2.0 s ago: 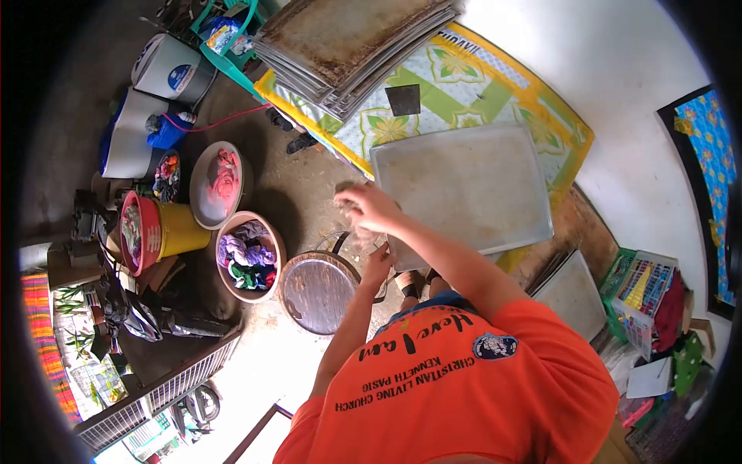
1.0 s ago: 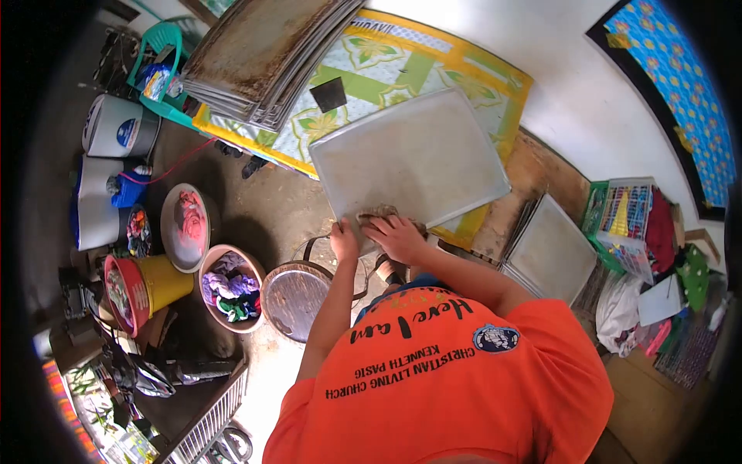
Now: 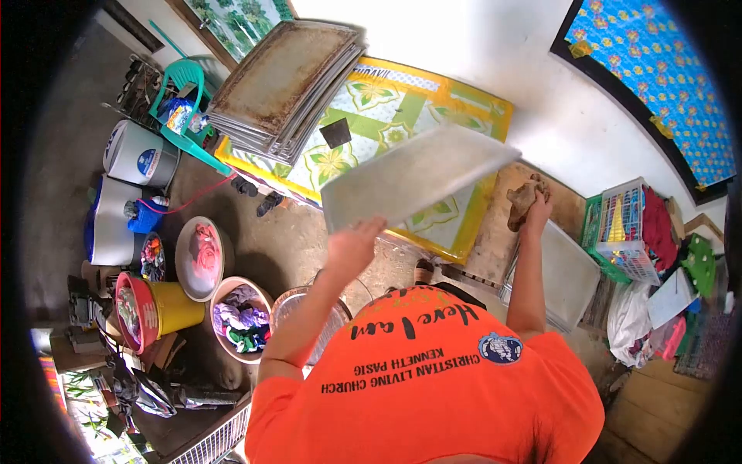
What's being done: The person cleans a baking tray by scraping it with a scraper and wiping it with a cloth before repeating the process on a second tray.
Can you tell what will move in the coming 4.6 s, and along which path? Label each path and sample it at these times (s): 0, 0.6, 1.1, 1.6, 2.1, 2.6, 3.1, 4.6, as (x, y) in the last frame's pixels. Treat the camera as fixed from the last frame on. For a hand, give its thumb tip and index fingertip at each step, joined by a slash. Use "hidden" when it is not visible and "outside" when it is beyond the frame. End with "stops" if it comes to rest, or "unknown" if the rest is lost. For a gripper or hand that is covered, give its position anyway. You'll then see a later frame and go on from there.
clean silver baking tray: (415, 177) (399, 142) (389, 146) (390, 147) (383, 155) (385, 157) (391, 131) (485, 190)
crumpled beige cloth: (524, 201) (358, 157) (398, 176) (322, 192) (348, 233) (413, 88) (459, 126) (485, 265)
left hand: (371, 240)/(381, 221) (349, 149)/(329, 164) (337, 145)/(324, 157) (327, 136)/(327, 158) (301, 119)/(329, 132) (348, 163)/(325, 168) (314, 165)/(299, 180) (398, 264)/(375, 269)
right hand: (537, 191)/(544, 185) (340, 187)/(342, 163) (410, 167)/(419, 169) (318, 201)/(316, 168) (352, 241)/(342, 227) (418, 89)/(423, 65) (467, 114)/(477, 107) (519, 246)/(496, 235)

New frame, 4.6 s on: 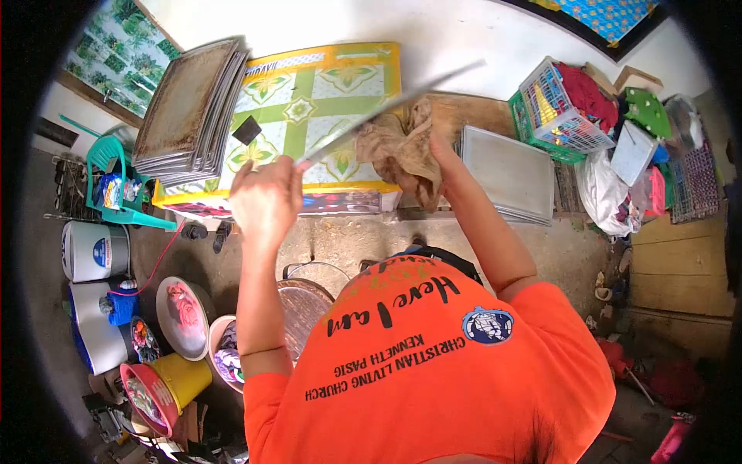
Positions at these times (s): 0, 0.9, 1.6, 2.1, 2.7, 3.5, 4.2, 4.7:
clean silver baking tray: (388, 109) (509, 183) (506, 172) stops
brown-stained baking tray: (185, 104) (185, 104) (185, 104) (185, 104) (185, 104) (185, 104) (189, 102) (210, 115)
crumpled beige cloth: (402, 151) (543, 215) (526, 221) (501, 207) (389, 202) (344, 188) (348, 175) (364, 131)
left hand: (304, 162)/(286, 177) (512, 191)/(513, 186) (477, 208)/(468, 202) (462, 182)/(451, 192) (326, 217)/(322, 216) (183, 149)/(187, 155) (176, 135)/(180, 138) (183, 162)/(189, 159)
right hand: (421, 116)/(400, 122) (557, 195)/(547, 196) (522, 204)/(521, 210) (496, 188)/(494, 185) (373, 191)/(370, 179) (329, 176)/(328, 164) (334, 161)/(334, 152) (354, 115)/(356, 103)

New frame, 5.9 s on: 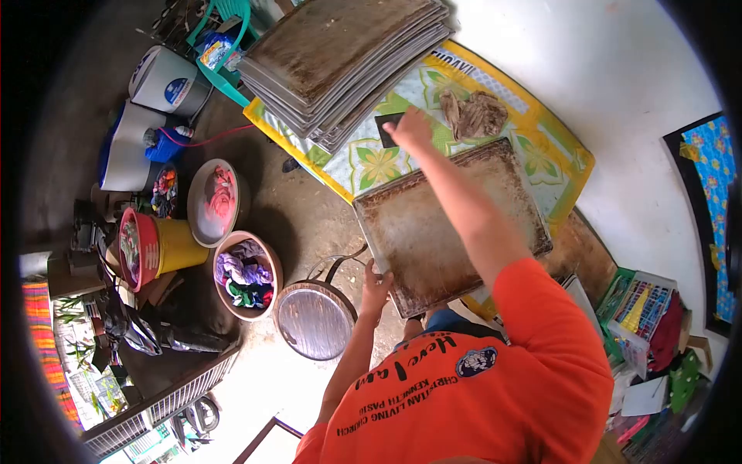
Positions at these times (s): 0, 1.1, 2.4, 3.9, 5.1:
flat dark square scraper: (390, 129) (413, 197) (508, 205) (413, 232) (540, 240)
left hand: (392, 276)/(372, 261) (402, 270)/(380, 243) (411, 305)/(405, 282) (404, 306)/(398, 284) (408, 323)/(410, 309)
right hand: (387, 126)/(413, 111) (421, 202)/(441, 189) (501, 212)/(524, 213) (419, 244)/(441, 233) (519, 247)/(541, 249)

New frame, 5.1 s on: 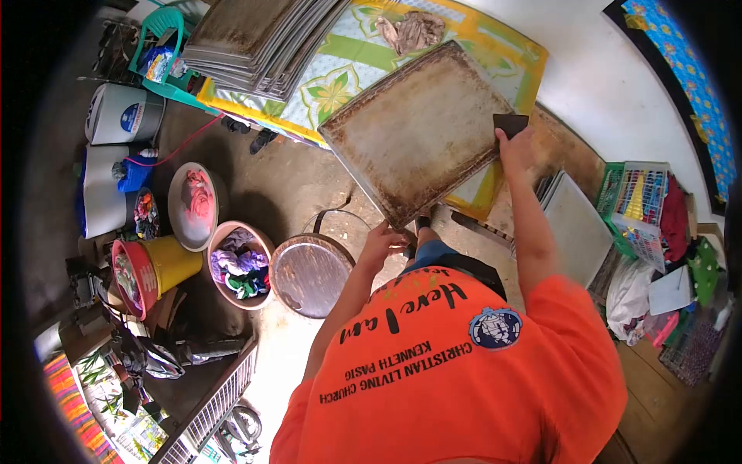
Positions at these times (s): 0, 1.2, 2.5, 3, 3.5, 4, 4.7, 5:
brown-stained baking tray: (419, 132) (416, 128) (413, 123) (411, 131) (404, 133) stops
flat dark square scraper: (510, 124) (495, 102) (349, 169) (379, 130) (418, 114) (372, 103) (388, 135) (447, 138)
left hand: (400, 238)/(398, 225) (398, 222)/(398, 228) (398, 223)/(399, 228) (396, 225)/(396, 227) (395, 234)/(397, 226) (397, 227)/(384, 210) (392, 230)/(381, 213) (389, 233)/(379, 215)
right hand: (489, 131)/(513, 132) (487, 108)/(516, 105) (354, 181)/(367, 156) (372, 145)/(395, 125) (401, 130)/(426, 117) (362, 119)/(386, 105) (390, 152)/(406, 120) (437, 151)/(466, 138)

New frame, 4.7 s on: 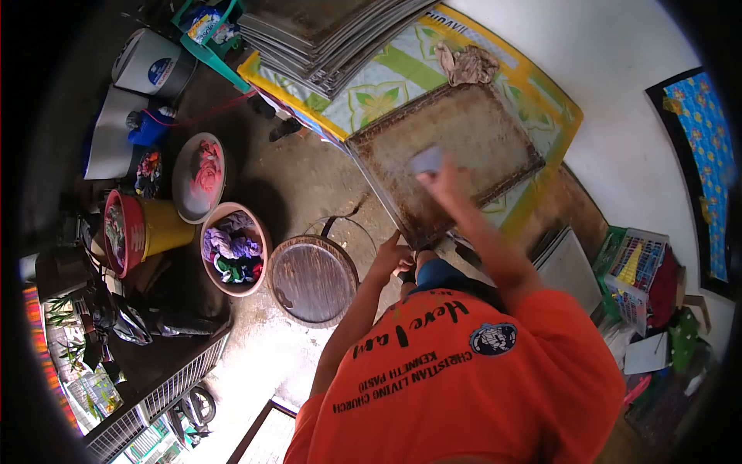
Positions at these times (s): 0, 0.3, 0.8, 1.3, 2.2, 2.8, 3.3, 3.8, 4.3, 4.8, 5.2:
flat dark square scraper: (427, 161) (480, 177) (417, 204) (551, 152) (473, 99) (331, 168) (399, 171) (435, 135) (480, 107) (467, 113) (428, 136)
left hand: (410, 253)/(400, 234) (408, 255)/(398, 235) (404, 263)/(398, 237) (408, 244)/(402, 235) (396, 247)/(389, 234) (398, 245)/(391, 232) (400, 245)/(390, 234) (409, 249)/(395, 233) (397, 256)/(381, 235) stops
right hand: (425, 178)/(448, 151) (468, 187)/(497, 181) (412, 221)/(435, 198) (541, 155)/(565, 162) (463, 108)/(487, 104) (348, 170)/(342, 162) (410, 184)/(396, 185) (429, 137)/(448, 124) (476, 104)/(495, 100) (465, 107)/(477, 104) (427, 140)/(441, 127)

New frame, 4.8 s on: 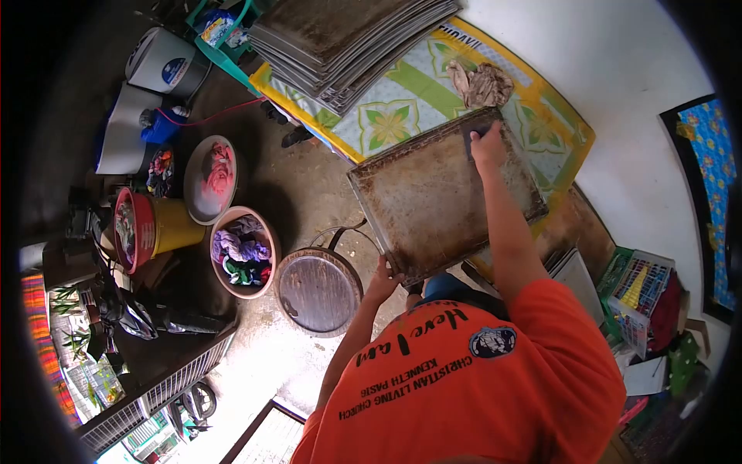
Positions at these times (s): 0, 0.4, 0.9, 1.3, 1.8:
flat dark square scraper: (478, 136) (436, 160) (416, 145) (501, 112) (489, 119)
left hand: (402, 277)/(389, 256) (405, 277)/(386, 256) (409, 271)/(387, 254) (405, 271)/(378, 249) (403, 272)/(375, 249)
right hand: (476, 130)/(488, 127) (436, 164)/(450, 151) (412, 144)/(415, 153) (500, 114)/(502, 115) (487, 124)/(489, 118)

